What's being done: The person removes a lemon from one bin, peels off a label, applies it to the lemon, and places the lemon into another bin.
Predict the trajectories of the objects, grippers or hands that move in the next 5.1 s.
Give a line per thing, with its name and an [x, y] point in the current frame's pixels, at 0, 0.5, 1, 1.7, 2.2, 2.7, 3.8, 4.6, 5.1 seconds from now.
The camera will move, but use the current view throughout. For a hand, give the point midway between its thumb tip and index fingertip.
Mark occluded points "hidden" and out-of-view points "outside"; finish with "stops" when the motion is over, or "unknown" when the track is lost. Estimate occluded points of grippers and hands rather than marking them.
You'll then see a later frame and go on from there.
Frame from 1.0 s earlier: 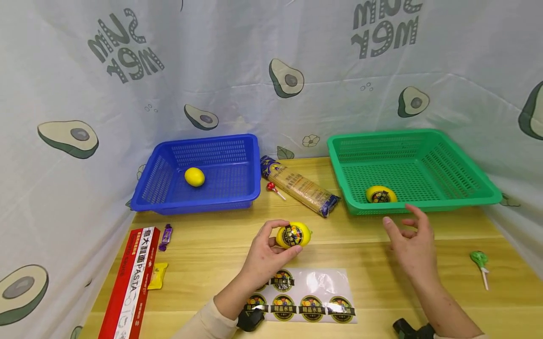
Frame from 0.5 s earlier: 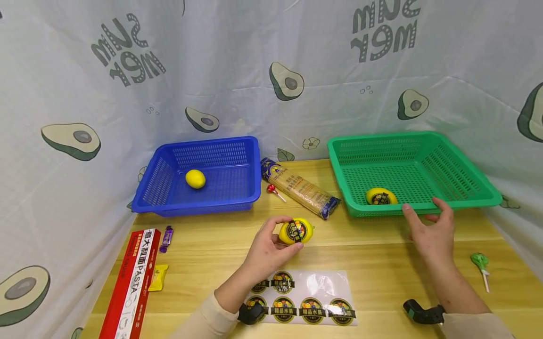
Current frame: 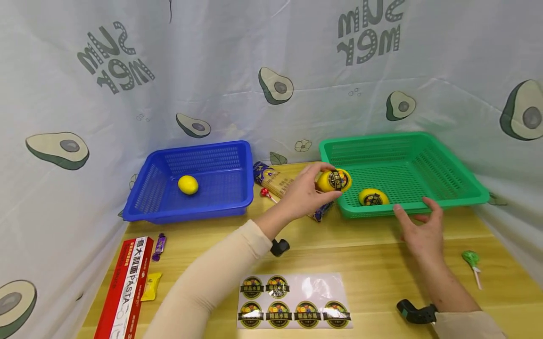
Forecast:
yellow lemon: [334, 181] [354, 176] [357, 178] [341, 181] stops
yellow lemon: [188, 185] [188, 185] [188, 185] [188, 185] [188, 185] [188, 185] [188, 185] [201, 171] [215, 196]
left hand: [349, 183] [369, 177] [371, 177] [301, 219] [215, 185] [197, 174] [201, 186] [216, 172] [232, 198]
right hand: [426, 203] [426, 203] [425, 204] [354, 218] [273, 209] [250, 190] stops

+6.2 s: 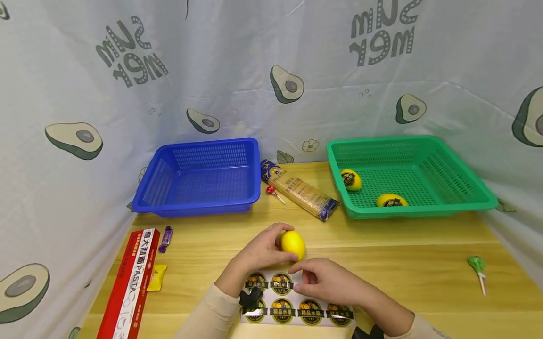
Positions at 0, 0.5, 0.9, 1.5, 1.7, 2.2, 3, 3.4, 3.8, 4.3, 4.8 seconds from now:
round black and gold sticker: [282, 283] [282, 283] [282, 283] [283, 286] [284, 287] [290, 271] [297, 237] [293, 233] [292, 237] stops
left hand: [306, 246] [306, 243] [303, 243] [281, 282] [283, 285] [289, 279] [299, 240] [296, 239] stops
right hand: [301, 285] [293, 287] [294, 287] [295, 288] [297, 287] [304, 270] [315, 240] [312, 232] [310, 237] stops

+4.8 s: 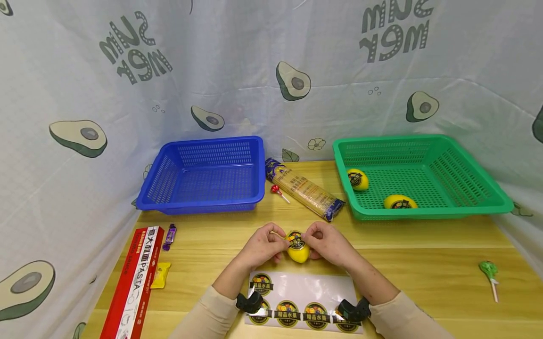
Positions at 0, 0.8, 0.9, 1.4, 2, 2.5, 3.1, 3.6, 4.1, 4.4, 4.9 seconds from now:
yellow lemon: [298, 249] [303, 237] [304, 238] [304, 239] [299, 243] [299, 243] [301, 242] [304, 246] [300, 233] [306, 234] [307, 234]
round black and gold sticker: [295, 240] [304, 241] [305, 241] [305, 242] [301, 247] [299, 247] [302, 244] [306, 246] [301, 231] [309, 229] [309, 230]
left hand: [298, 243] [309, 235] [310, 236] [310, 237] [314, 238] [309, 234] [308, 233] [312, 241] [311, 234] [316, 235] [316, 239]
right hand: [314, 239] [306, 230] [306, 231] [312, 231] [309, 233] [308, 233] [310, 233] [310, 235] [312, 228] stops

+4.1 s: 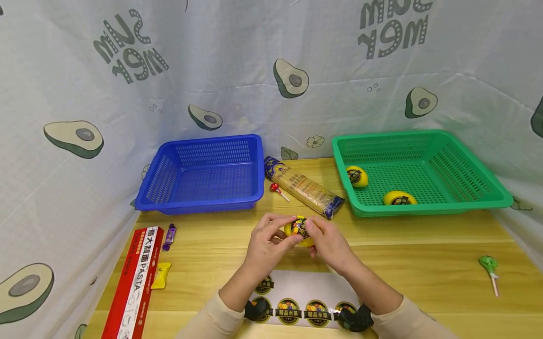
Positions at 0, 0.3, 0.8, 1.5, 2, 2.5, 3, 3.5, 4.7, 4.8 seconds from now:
yellow lemon: [300, 232] [305, 232] [306, 232] [304, 234] [304, 235] [301, 239] [299, 238] [294, 221] [294, 227] [297, 226]
left hand: [311, 232] [316, 233] [316, 237] [318, 239] [317, 239] [316, 241] [311, 233] [304, 223] [309, 226] [314, 224]
right hand: [312, 226] [308, 228] [309, 228] [319, 226] [318, 222] [314, 228] [312, 229] [315, 220] [444, 207] [445, 207]

